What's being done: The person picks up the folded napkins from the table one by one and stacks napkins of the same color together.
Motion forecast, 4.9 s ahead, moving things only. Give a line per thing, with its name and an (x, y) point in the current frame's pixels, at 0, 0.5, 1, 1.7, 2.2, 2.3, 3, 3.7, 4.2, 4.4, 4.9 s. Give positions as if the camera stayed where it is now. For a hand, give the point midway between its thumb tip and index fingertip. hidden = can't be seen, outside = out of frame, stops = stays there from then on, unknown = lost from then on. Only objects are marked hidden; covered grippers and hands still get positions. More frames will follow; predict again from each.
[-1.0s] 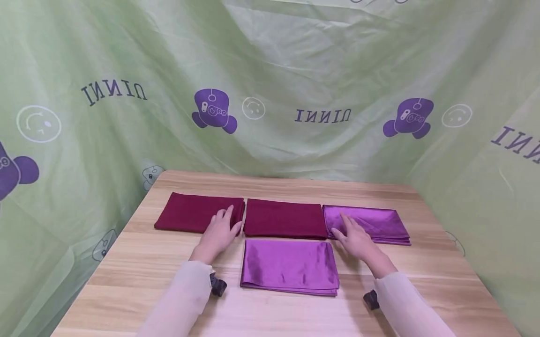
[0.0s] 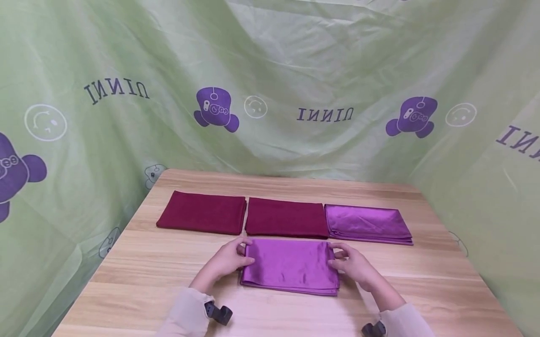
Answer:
folded purple satin napkin: (290, 266) (291, 266) (306, 250) (353, 231) (367, 226) stops
left hand: (253, 255) (256, 254) (272, 241) (318, 223) (335, 218) (336, 217) (336, 218) (335, 219) (333, 220) (332, 219) (313, 212)
right hand: (330, 257) (326, 261) (342, 245) (382, 226) (396, 219) (397, 218) (401, 217) (405, 225) (401, 227) (400, 226) (377, 211)

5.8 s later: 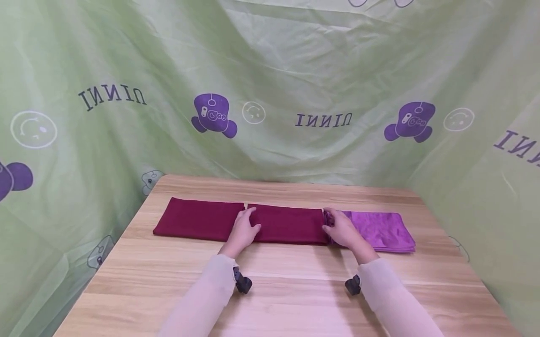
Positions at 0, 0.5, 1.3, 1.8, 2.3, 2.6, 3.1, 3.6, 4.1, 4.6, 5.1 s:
folded burgundy napkin: (288, 225) (288, 225) (286, 225) (287, 225) (285, 221) (276, 217) (245, 212) (213, 214) (201, 218) (202, 219) hidden
left hand: (257, 217) (255, 220) (253, 221) (255, 219) (251, 213) (240, 209) (208, 204) (177, 204) (166, 207) (164, 213) unknown
right hand: (326, 218) (322, 223) (318, 224) (318, 222) (315, 217) (308, 214) (279, 210) (248, 213) (235, 217) (235, 221) unknown

